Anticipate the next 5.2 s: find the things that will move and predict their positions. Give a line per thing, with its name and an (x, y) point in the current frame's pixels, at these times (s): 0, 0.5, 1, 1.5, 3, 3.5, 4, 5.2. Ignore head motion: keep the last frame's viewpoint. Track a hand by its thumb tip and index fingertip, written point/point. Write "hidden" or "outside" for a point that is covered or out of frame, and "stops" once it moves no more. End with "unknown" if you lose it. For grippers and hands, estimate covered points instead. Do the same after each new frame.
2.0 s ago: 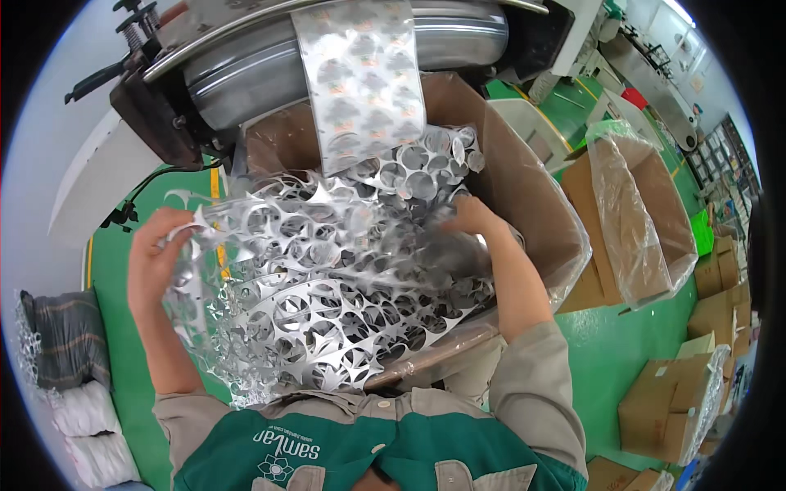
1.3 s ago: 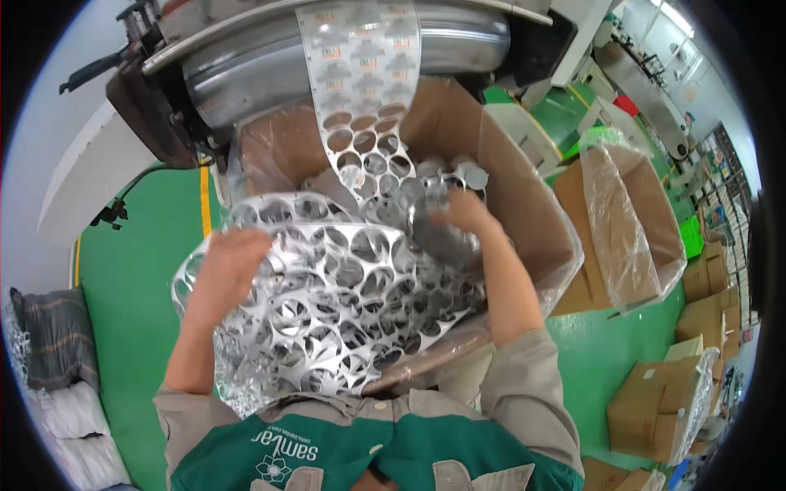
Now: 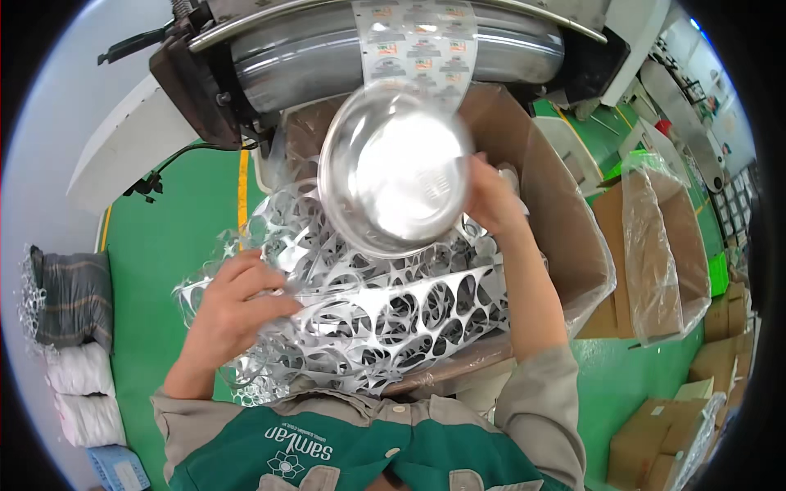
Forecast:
stainless steel bowl: (395, 169) (448, 161) (491, 182) (530, 273) (484, 278) (450, 161) (491, 220) (470, 242)
perforated silver foil strip: (350, 307) (365, 302) (381, 283) (345, 268) (344, 275) (344, 275) (355, 287) (349, 282)
left hand: (262, 302)/(285, 296) (255, 329)/(257, 247) (291, 241)/(309, 187) (146, 232)/(151, 211) (226, 173)/(229, 176) (256, 177)/(246, 161) (414, 255)/(433, 198) (326, 287)/(335, 278)
right hand: (459, 171)/(450, 168) (509, 151)/(502, 154) (508, 178)/(521, 172) (494, 256)/(503, 233) (472, 255)/(482, 234) (502, 163)/(481, 169) (489, 212)/(510, 201) (494, 226)/(496, 224)

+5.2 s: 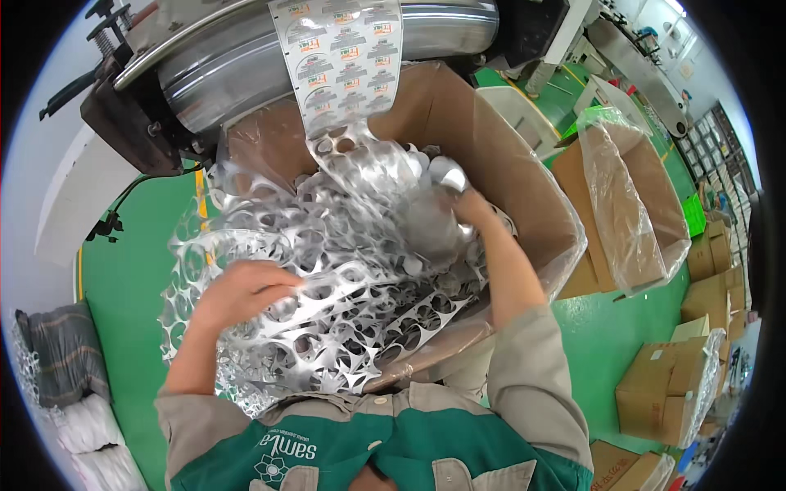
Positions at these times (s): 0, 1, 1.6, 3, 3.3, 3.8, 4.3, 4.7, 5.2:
stainless steel bowl: (432, 222) (445, 247) (427, 168) (450, 241) (422, 158) (451, 210) (441, 255) (459, 250) (453, 251)
perforated silver foil strip: (319, 282) (326, 275) (341, 262) (355, 262) (356, 272) (363, 285) (340, 284) (345, 258) (350, 269)
left hand: (288, 294)/(296, 284) (346, 236)/(340, 224) (344, 180)/(342, 183) (351, 204)/(345, 202) (350, 217)/(346, 211) (353, 243)/(355, 238) (376, 232)/(356, 224) (346, 186)/(336, 189) (350, 235)/(347, 228)
right hand: (454, 203)/(456, 200) (444, 223)/(457, 222) (471, 157)/(471, 147) (445, 211)/(459, 202) (479, 146)/(468, 139) (468, 183)/(468, 174) (434, 236)/(453, 224) (439, 229)/(451, 216) (433, 218)/(448, 206)

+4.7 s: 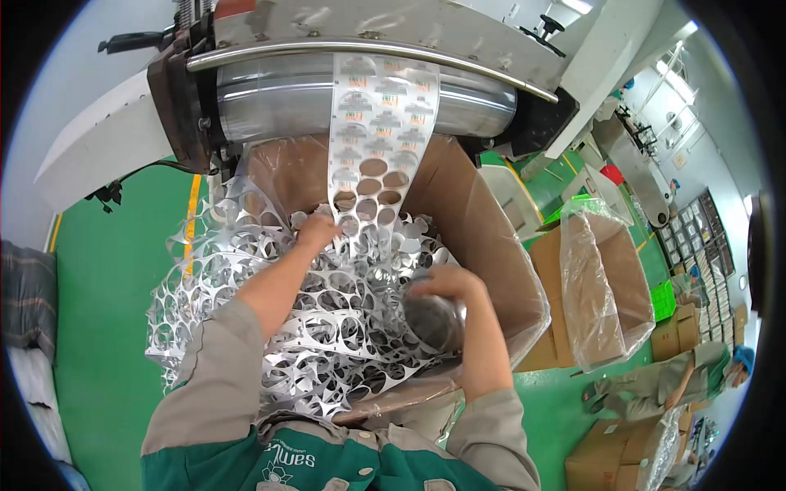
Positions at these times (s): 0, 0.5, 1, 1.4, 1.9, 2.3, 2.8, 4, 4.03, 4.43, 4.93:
stainless steel bowl: (434, 312) (427, 312) (412, 291) (425, 299) (418, 300) (405, 180) (419, 245) (436, 283) (434, 271) (436, 173) (421, 316)
perforated silver foil strip: (319, 301) (321, 312) (311, 323) (310, 308) (308, 322) (306, 336) (307, 339) (316, 313) (318, 312) (319, 318) (319, 306)
left hand: (340, 234)/(330, 234) (333, 280)/(331, 273) (340, 305)/(335, 295) (349, 245)/(341, 242) (333, 296)/(330, 292) (336, 310)/(331, 307) (338, 321)/(336, 318) (342, 229)/(324, 216) (342, 227)/(319, 211) (361, 262)/(359, 264) (368, 245)/(361, 225)
right hand: (419, 290)/(431, 281) (414, 279)/(429, 272) (421, 258)/(438, 261) (421, 274)/(437, 267) (422, 263)/(435, 259) (463, 204)/(449, 205) (461, 232)/(458, 224) (440, 269)/(450, 264) (445, 257)/(455, 251) (498, 206)/(479, 193) (421, 301)/(433, 302)

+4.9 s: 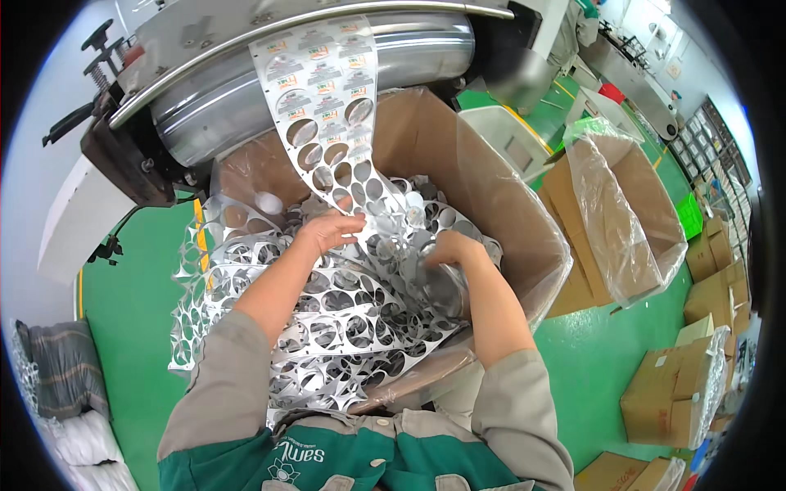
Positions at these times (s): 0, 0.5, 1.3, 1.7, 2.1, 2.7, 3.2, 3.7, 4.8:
stainless steel bowl: (436, 280) (390, 171) (440, 281) (373, 192) (421, 281) (393, 204) (383, 143) (384, 166) (390, 200)
perforated silver foil strip: (329, 295) (335, 314) (331, 325) (312, 290) (313, 302) (329, 311) (305, 285) (285, 305) (340, 316)
left hand: (361, 220)/(353, 201) (363, 260)/(364, 263) (361, 298)/(357, 295) (379, 315)/(374, 309) (339, 206)/(337, 207) (356, 262)/(352, 265) (376, 284)/(374, 278) (384, 308)/(386, 301) (362, 270)/(357, 269)
right hand: (432, 265)/(445, 262) (444, 161)/(427, 174) (423, 255)/(441, 249) (417, 184)/(409, 197) (420, 250)/(435, 254) (423, 187)/(440, 193) (448, 147)/(426, 148) (460, 135)/(440, 130) (422, 189)/(432, 196)

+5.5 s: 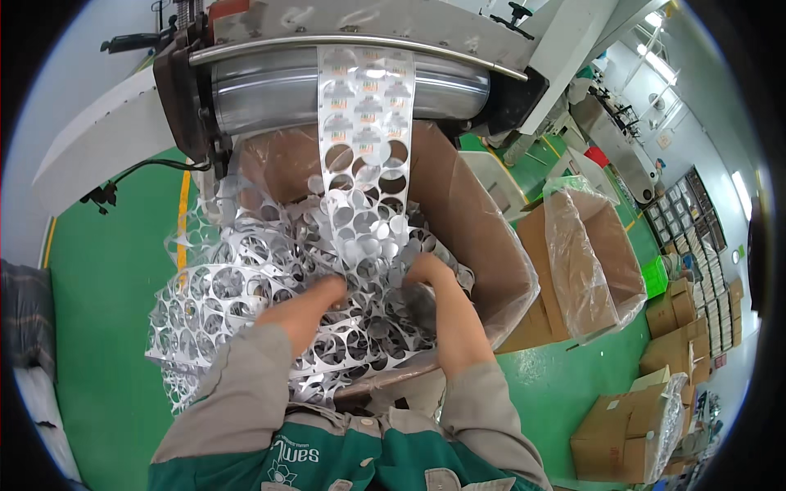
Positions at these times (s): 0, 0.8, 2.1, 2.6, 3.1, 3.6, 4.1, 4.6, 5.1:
stainless steel bowl: (418, 298) (389, 296) (387, 161) (400, 282) (384, 245) (383, 180) (391, 284) (413, 152) (422, 263)
perforated silver foil strip: (301, 276) (301, 305) (306, 301) (308, 299) (308, 299) (312, 313) (306, 297) (310, 309) (314, 311)
left hand: (332, 303)/(332, 299) (339, 253)/(331, 238) (333, 259)/(335, 254) (333, 208)/(329, 204) (328, 260)/(323, 261) (337, 289)/(330, 282) (331, 205)/(332, 192) (332, 226)/(335, 231) (339, 269)/(329, 265)
right hand: (407, 273)/(419, 256) (393, 271)/(404, 275) (440, 189)/(429, 189) (396, 263)/(411, 250) (406, 225)/(420, 227) (428, 196)/(424, 194) (396, 265)/(414, 252) (471, 160)/(462, 155) (418, 237)/(430, 226)

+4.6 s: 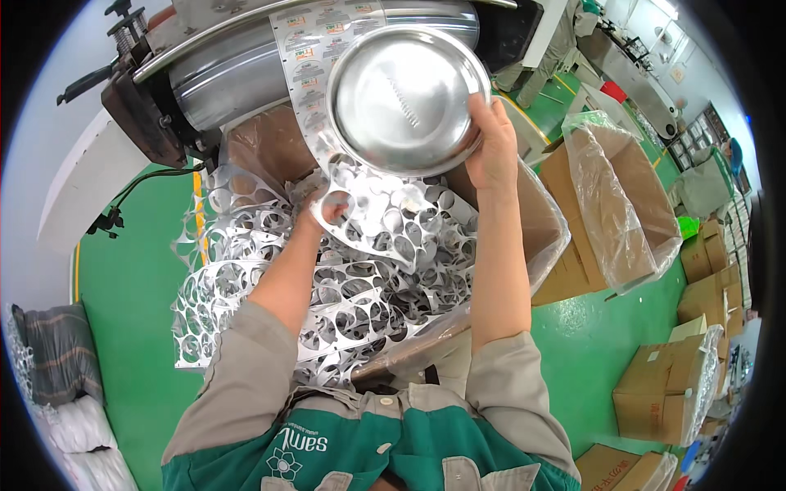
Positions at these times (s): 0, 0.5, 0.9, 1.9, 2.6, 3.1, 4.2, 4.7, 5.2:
stainless steel bowl: (408, 102) (443, 222) (410, 225) (416, 240) (427, 217) (443, 217) (501, 108) (425, 212) (391, 199)
perforated silver foil strip: (334, 282) (340, 283) (343, 281) (330, 269) (337, 278) (329, 286) (360, 258) (281, 264) (246, 282)
left hand: (346, 194)/(350, 199) (361, 237)/(351, 234) (356, 256)/(352, 249) (332, 181)/(332, 184) (356, 236)/(355, 241) (365, 229)/(353, 244) (335, 167)/(345, 154) (193, 250)/(186, 242) (99, 274)/(103, 266)
right hand: (475, 101)/(465, 97) (435, 194)/(447, 181) (422, 192)/(447, 186) (414, 217)/(431, 213) (419, 187)/(436, 177) (441, 183)/(464, 180) (558, 147)/(539, 126) (427, 185)/(430, 170) (403, 173)/(415, 175)

